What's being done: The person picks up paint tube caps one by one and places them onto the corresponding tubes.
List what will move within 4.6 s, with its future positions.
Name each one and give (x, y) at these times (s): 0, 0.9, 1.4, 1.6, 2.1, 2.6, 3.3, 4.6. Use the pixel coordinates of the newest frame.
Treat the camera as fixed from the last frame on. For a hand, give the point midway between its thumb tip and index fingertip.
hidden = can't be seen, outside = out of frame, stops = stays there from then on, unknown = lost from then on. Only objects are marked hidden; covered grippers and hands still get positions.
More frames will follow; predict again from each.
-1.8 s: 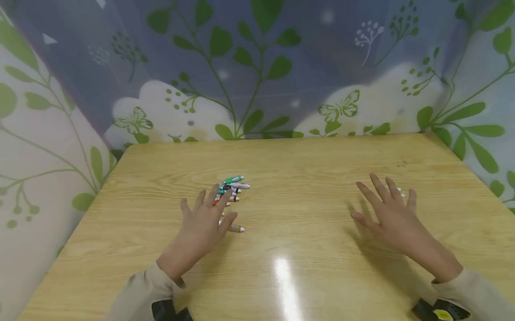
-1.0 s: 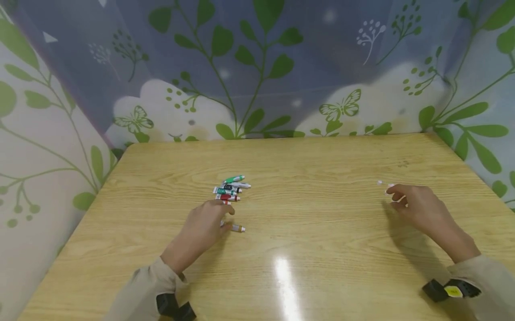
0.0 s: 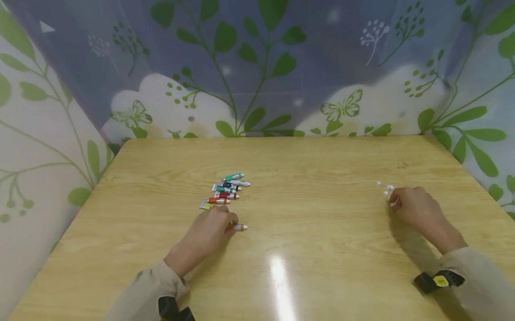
ochre paint tube: (238, 227) (273, 209) (290, 214) (292, 215) (299, 221) (302, 221) (301, 221) hidden
small white tube cap: hidden (344, 210) (323, 213) (320, 215) (315, 220) stops
left hand: (238, 225) (271, 210) (288, 214) (289, 215) (295, 221) stops
right hand: (386, 204) (338, 210) (320, 214) (317, 214) (313, 220) (314, 220) (313, 212) (313, 218)

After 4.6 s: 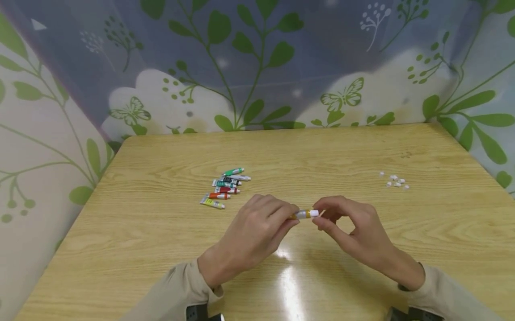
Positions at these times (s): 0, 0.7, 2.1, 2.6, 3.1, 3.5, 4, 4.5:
ochre paint tube: hidden (307, 220) (309, 226) (308, 225) (302, 215) (304, 217) (299, 217) (295, 208)
small white tube cap: (315, 213) (320, 220) hidden (319, 226) (312, 214) (311, 215) (310, 215) (305, 207)
right hand: (313, 212) (316, 219) (318, 225) (322, 222) (310, 217) (312, 221) (296, 215) (312, 208)

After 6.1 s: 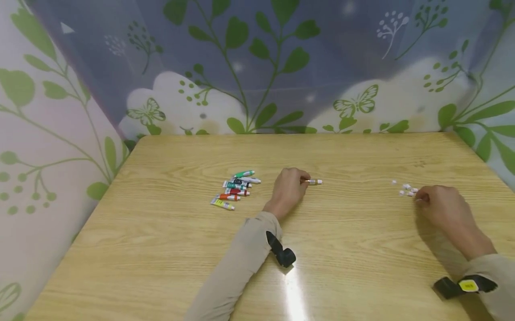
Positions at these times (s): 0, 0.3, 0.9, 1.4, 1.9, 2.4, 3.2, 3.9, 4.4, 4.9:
lemon yellow paint tube: (223, 204) (223, 204) (223, 204) (223, 204) (223, 204) (228, 208) (229, 204) (244, 201) (255, 203) (283, 202)
small white tube cap: hidden hidden hidden hidden hidden (404, 204) (382, 209) (372, 207) (369, 204) (360, 199)
left hand: (306, 180) (306, 179) (298, 179) (259, 191) (234, 199) (228, 207) (228, 205) (244, 202) (255, 202) (282, 199)
right hand: (409, 198) (408, 198) (407, 199) (404, 199) (397, 203) (396, 203) (376, 206) (367, 205) (363, 202) (355, 197)

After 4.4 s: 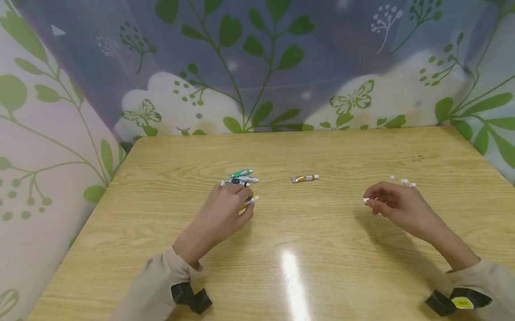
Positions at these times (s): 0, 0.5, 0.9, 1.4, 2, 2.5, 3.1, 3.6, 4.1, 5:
lemon yellow paint tube: (249, 202) (275, 200) (293, 199) (310, 199) (316, 208) stops
small white tube cap: (366, 201) (357, 195) (350, 193) (337, 194) (327, 207) stops
left hand: (252, 201) (278, 198) (295, 197) (306, 201) (310, 207) stops
right hand: (360, 199) (352, 194) (345, 192) (333, 195) (324, 206) stops

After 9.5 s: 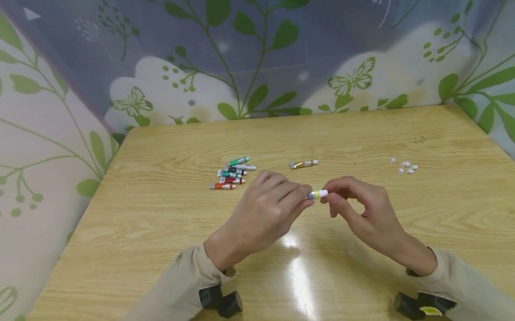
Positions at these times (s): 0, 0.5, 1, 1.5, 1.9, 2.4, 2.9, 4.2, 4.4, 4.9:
lemon yellow paint tube: (314, 195) (315, 196) (318, 200) (327, 206) (320, 202) (318, 196) (319, 185) (313, 170) stops
small white tube cap: (323, 193) (324, 194) (328, 199) (327, 197) (327, 196) (326, 195) (327, 185) (319, 169) stops
left hand: (309, 196) (309, 196) (314, 201) (320, 202) (316, 201) (313, 197) (314, 186) (310, 169) stops
right hand: (322, 193) (322, 193) (324, 199) (334, 207) (328, 202) (340, 193) (395, 176) (403, 176) stops

